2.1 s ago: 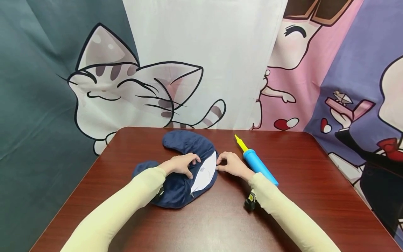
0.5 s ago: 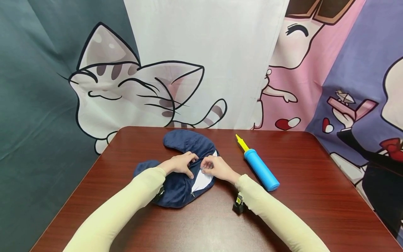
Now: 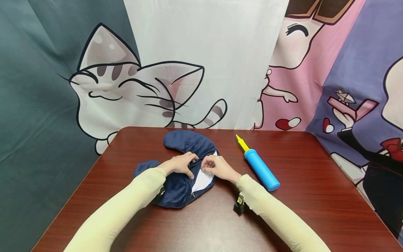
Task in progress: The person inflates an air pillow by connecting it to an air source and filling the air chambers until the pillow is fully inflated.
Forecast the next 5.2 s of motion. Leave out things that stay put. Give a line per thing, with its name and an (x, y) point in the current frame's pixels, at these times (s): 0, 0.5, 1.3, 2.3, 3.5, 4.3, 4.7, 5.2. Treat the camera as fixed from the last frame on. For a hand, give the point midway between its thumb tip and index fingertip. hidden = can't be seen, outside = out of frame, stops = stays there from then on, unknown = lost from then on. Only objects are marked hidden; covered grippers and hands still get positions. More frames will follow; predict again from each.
left hand: (195, 169) (196, 170) (195, 173) (202, 170) stops
right hand: (201, 170) (205, 167) (206, 169) (207, 168) (208, 166) (208, 169) (207, 170) (218, 160)

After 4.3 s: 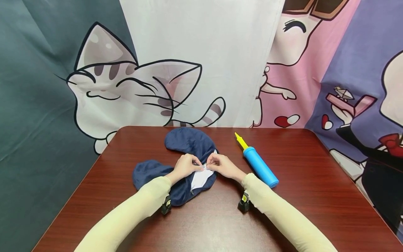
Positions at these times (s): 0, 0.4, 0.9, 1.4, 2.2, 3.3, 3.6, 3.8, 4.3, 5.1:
blue hand pump with yellow nozzle: (257, 162) (257, 162) (257, 162) (257, 162) (256, 163) (256, 163) (254, 163) (252, 166) (249, 174) (247, 180)
right hand: (206, 167) (206, 168) (217, 158) (230, 150) (247, 149) (252, 155) (250, 157) (248, 161) (243, 171) (240, 179)

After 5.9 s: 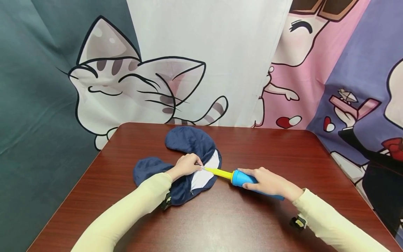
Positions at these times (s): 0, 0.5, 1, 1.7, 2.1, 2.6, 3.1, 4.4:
navy U-shaped inflatable neck pillow: (186, 179) (186, 179) (186, 178) (183, 175) (180, 173) (180, 172) (178, 164) (178, 164)
blue hand pump with yellow nozzle: (247, 181) (244, 179) (244, 176) (243, 173) (239, 172) (244, 173) (247, 173) (252, 171)
left hand: (202, 169) (201, 169) (200, 168) (198, 165) (195, 162) (195, 162) (208, 162) (223, 167)
right hand: (241, 179) (238, 177) (236, 176) (238, 174) (237, 173) (244, 174) (247, 175) (255, 173)

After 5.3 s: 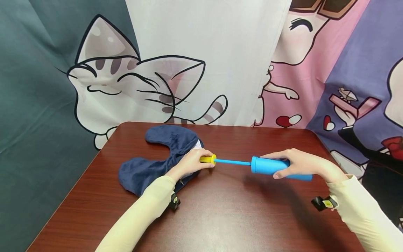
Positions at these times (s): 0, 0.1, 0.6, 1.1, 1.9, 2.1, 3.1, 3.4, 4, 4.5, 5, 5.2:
blue hand pump with yellow nozzle: (262, 166) (262, 166) (259, 167) (249, 166) (232, 162) (232, 162) (245, 162) (254, 162) (261, 164) (247, 165) (235, 163) (232, 163)
right hand: (268, 168) (268, 168) (263, 169) (250, 167) (228, 162) (227, 162) (255, 165) (266, 166) (274, 167) (256, 168) (241, 166) (236, 165)

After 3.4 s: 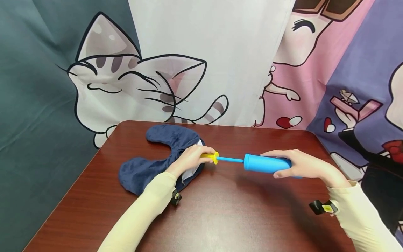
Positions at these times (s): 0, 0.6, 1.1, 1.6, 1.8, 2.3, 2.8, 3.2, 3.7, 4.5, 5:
blue hand pump with yellow nozzle: (255, 163) (262, 165) (247, 165) (235, 164) (232, 164) (230, 164) (241, 165) (252, 166) (263, 166) (247, 164) (233, 162)
right hand: (267, 167) (275, 169) (257, 169) (241, 166) (237, 166) (233, 166) (250, 168) (265, 170) (280, 170) (258, 166) (240, 163)

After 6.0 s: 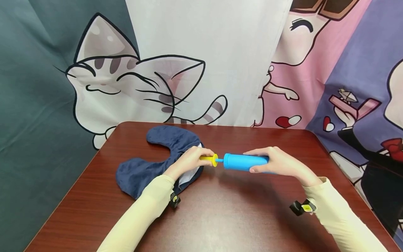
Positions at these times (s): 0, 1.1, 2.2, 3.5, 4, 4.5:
blue hand pump with yellow nozzle: (238, 162) (265, 164) (245, 164) (238, 163) (250, 166) (261, 166)
right hand: (247, 164) (283, 166) (253, 166) (248, 166) (264, 169) (280, 169)

